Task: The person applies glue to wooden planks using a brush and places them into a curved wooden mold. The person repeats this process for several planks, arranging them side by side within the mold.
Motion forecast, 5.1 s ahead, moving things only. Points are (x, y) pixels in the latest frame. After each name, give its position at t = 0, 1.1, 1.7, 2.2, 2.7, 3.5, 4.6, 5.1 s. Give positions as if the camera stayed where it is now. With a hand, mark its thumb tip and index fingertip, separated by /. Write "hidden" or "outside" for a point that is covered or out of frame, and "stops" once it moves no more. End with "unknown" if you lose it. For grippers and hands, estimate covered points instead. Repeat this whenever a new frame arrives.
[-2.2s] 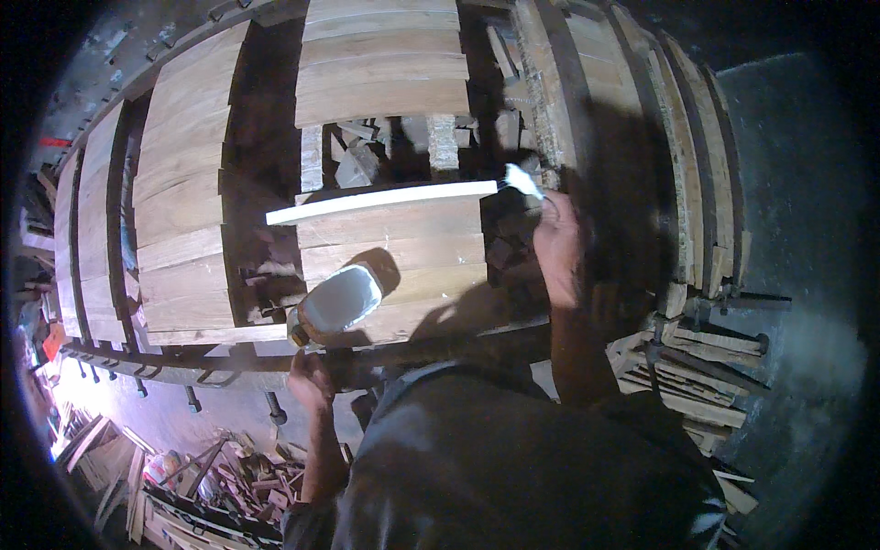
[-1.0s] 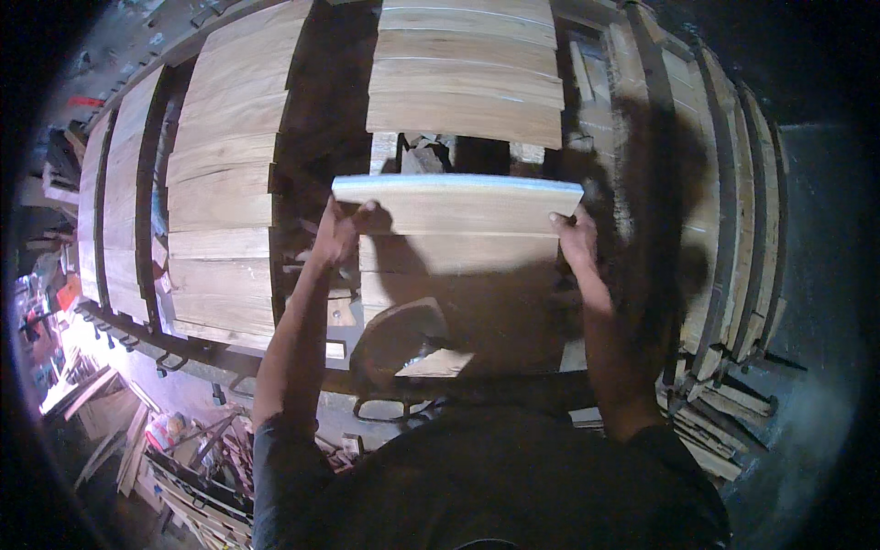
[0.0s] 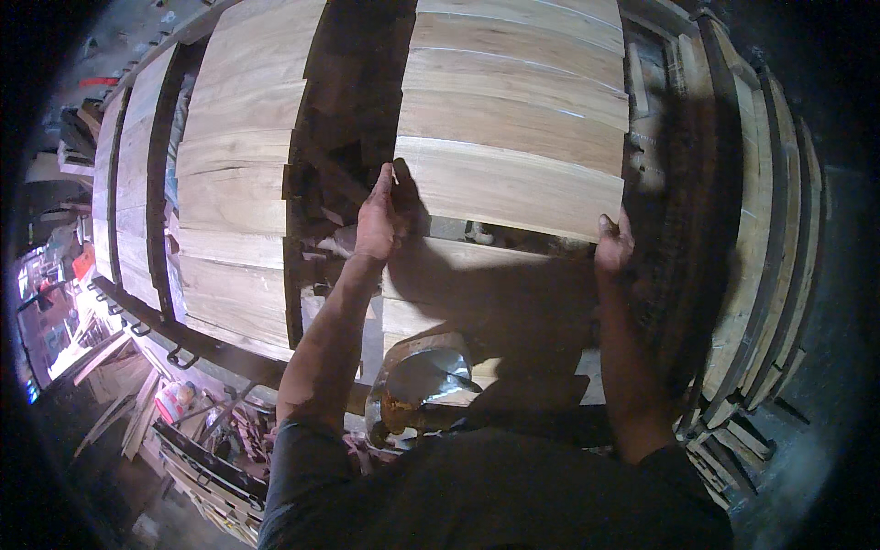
glue brush: (462, 381) (462, 381) (462, 381) (470, 384) (436, 399) (477, 380) (382, 316) (511, 327)
cut-open plastic glue jug: (418, 382) (418, 382) (418, 382) (422, 373) (416, 385) (406, 406) (229, 323) (231, 321)
light wooden plank: (490, 275) (496, 281) (496, 248) stops
left hand: (406, 212)/(389, 176) (384, 289)/(374, 254) (399, 442)/(353, 369) (412, 391)/(376, 347) (403, 393)/(382, 364) (406, 409)/(364, 383) (243, 323)/(215, 313) (248, 330)/(211, 326)
right hand: (600, 219)/(615, 204) (601, 301)/(608, 283) (612, 305)/(604, 273) (498, 368)/(499, 349) (451, 382)/(448, 376) (513, 338)/(510, 341) (440, 280)/(439, 269) (565, 298)/(563, 286)

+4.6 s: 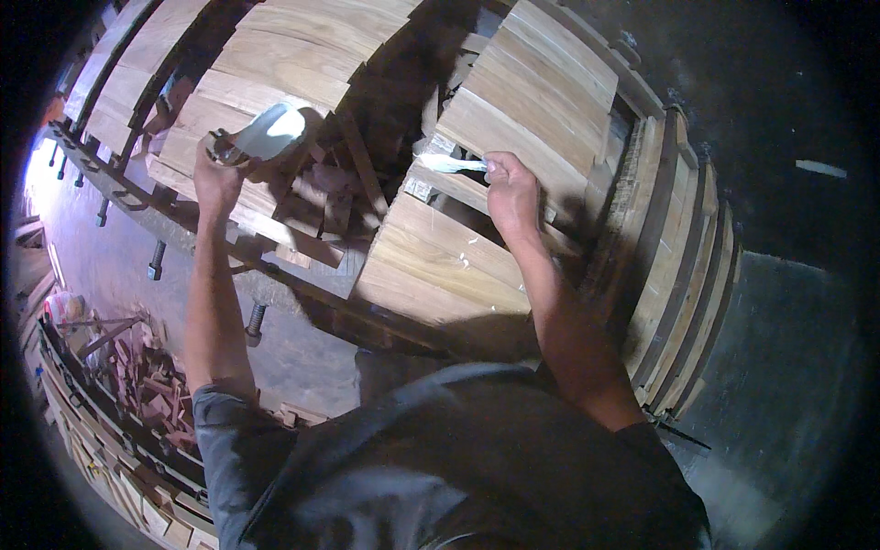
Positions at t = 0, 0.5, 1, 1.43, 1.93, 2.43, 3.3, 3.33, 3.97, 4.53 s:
glue brush: (454, 164) (531, 210) (586, 252) (588, 253) (473, 175) (446, 155) (596, 256) (591, 253) (375, 125) (283, 144)
left hand: (256, 157)/(229, 138) (244, 177)/(206, 156) (332, 279)/(309, 253) (351, 281)/(333, 256) (358, 286)/(342, 266) (357, 286)/(342, 264) (337, 281)/(326, 262) (338, 282)/(327, 262) (354, 289)/(339, 267) (357, 297)/(342, 275)
right hand: (492, 165)/(489, 160) (558, 216)/(557, 209) (603, 260)/(601, 249) (610, 255)/(608, 251) (493, 169)/(495, 167) (482, 156)/(482, 151) (616, 275)/(615, 269) (611, 268)/(610, 262) (407, 131)/(405, 126) (324, 175)/(338, 145)

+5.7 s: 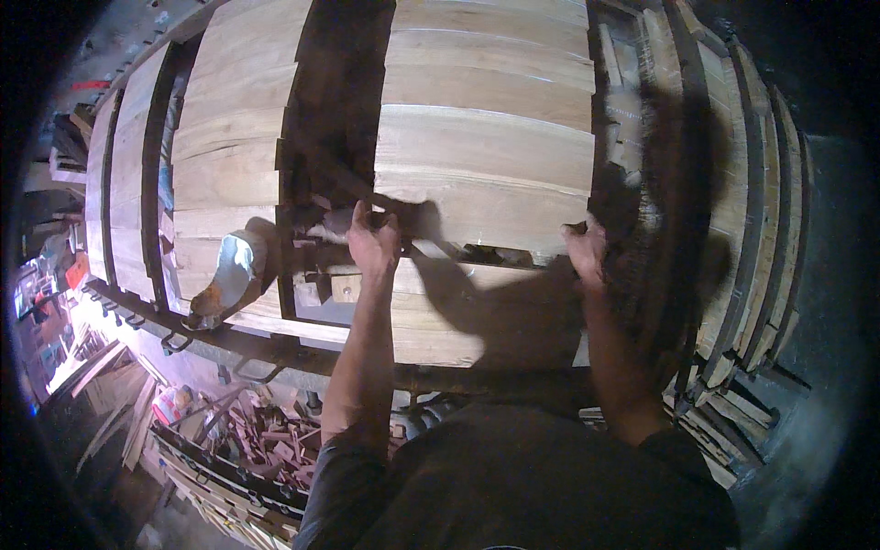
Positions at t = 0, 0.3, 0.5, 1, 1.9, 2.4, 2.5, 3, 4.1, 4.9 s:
glue brush: (249, 269) (249, 269) (249, 269) (249, 269) (249, 269) (252, 269) (252, 265) (239, 267) (346, 317) (449, 349)
light wooden plank: (481, 214) (481, 215) (481, 211) (476, 179) stops
light wooden plank: (481, 282) (481, 282) (481, 282) (477, 275) (466, 293) (470, 282) stops
left hand: (392, 218)/(368, 205) (390, 224)/(361, 205) (377, 233)/(361, 212) (371, 284)/(362, 261) (381, 368)/(362, 347) (383, 366)/(371, 356) (388, 369)/(370, 353) (391, 376)/(372, 358) (380, 367)/(368, 352) (372, 348)/(360, 330)
right hand: (564, 231)/(580, 216) (564, 229)/(579, 213) (569, 230)/(582, 219) (579, 284)/(583, 274) (534, 289)/(525, 267) (280, 272)/(264, 252) (269, 263)/(256, 247) (249, 261)/(245, 256) (382, 292)/(378, 291) (484, 338)/(483, 331)

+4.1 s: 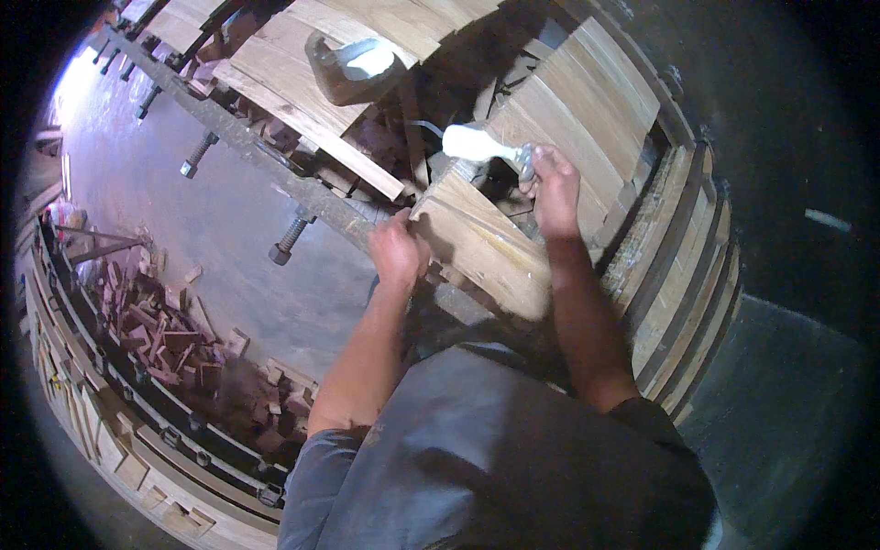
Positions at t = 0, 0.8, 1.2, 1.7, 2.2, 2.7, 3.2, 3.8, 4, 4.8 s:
glue brush: (487, 147) (519, 235) (574, 274) (599, 288) (516, 228) (444, 172) (559, 259) (490, 216) (435, 174) (373, 72)
left hand: (414, 234)/(410, 215) (396, 223)/(389, 204) (388, 205)/(392, 206) (383, 210)/(384, 202) (399, 238)/(393, 209) (405, 238)/(396, 212) (390, 231)/(387, 210) (397, 238)/(389, 212) (402, 241)/(393, 214) (412, 243)/(408, 217)
right hand: (534, 149)/(522, 149) (543, 241)/(543, 236) (588, 279)/(588, 275) (611, 291)/(611, 287) (529, 223)/(531, 222) (473, 178)/(471, 175) (578, 275)/(579, 270) (508, 229)/(510, 223) (465, 182)/(463, 179) (419, 76)/(422, 51)

